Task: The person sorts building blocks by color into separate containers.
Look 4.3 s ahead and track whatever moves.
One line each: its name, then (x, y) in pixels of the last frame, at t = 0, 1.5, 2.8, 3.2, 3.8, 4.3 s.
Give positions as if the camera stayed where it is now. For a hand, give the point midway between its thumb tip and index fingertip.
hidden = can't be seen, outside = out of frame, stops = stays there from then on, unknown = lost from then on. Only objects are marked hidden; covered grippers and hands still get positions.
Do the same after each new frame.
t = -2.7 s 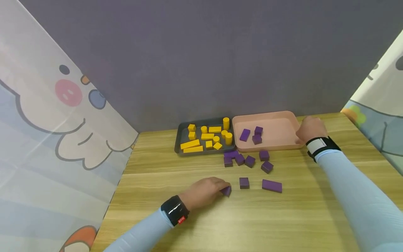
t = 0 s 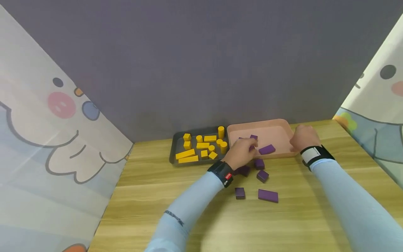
small purple cube: hidden hidden (237, 146) (261, 140) stops
left hand: (260, 150) (229, 181) (244, 148) (267, 142) stops

